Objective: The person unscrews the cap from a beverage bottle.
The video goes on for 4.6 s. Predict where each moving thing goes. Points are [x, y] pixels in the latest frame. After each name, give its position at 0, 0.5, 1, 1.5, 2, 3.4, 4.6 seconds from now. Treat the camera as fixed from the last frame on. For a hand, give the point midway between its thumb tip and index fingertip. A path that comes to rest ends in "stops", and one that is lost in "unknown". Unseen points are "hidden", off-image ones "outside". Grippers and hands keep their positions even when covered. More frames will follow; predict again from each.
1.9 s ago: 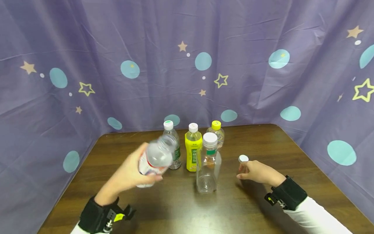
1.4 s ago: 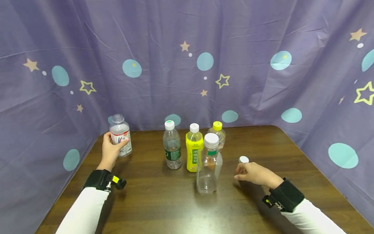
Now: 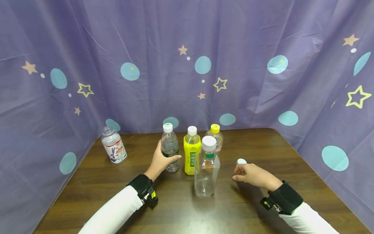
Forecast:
clear water bottle with green label: [170, 150] [160, 142] [177, 180] [180, 186] [187, 189] [187, 194] [187, 195]
white bottle cap with green logo: [168, 127] [152, 114] [185, 154] [193, 161] [204, 168] hidden [212, 176]
left hand: [176, 146] [170, 141] [186, 180] [190, 187] [198, 191] [197, 198] [196, 199]
right hand: [238, 178] [237, 177] [237, 177] [233, 177] [211, 165] [213, 167] [213, 175]

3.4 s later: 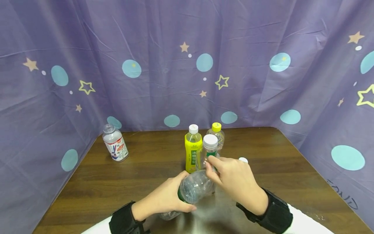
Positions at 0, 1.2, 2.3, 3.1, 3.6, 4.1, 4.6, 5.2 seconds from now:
right hand: [214, 166] [215, 173] [214, 173] [215, 181] [220, 177] [219, 179] [217, 178] [221, 180]

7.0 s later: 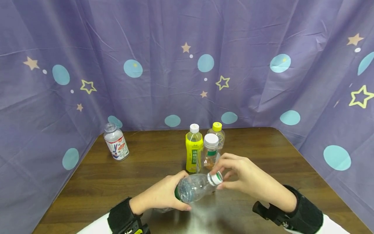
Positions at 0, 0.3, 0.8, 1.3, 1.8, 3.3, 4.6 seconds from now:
right hand: [218, 183] [217, 177] [223, 178] [220, 182] [219, 174] [221, 176] [221, 176]

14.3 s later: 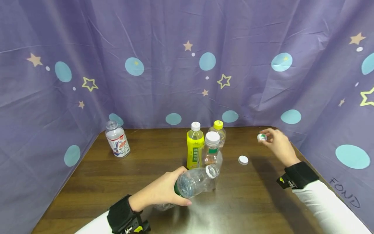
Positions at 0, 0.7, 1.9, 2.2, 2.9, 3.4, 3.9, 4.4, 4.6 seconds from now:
clear water bottle with green label: [186, 187] [185, 186] [141, 109] [145, 126] stops
white bottle cap with green logo: [262, 138] [253, 159] stops
left hand: [194, 190] [193, 191] [143, 108] [146, 122] [154, 111] [176, 177] [204, 168] [214, 166] [214, 166]
right hand: [265, 138] [255, 161] [240, 175] [239, 175] [238, 174] [240, 175] [240, 176] [244, 180] [244, 180]

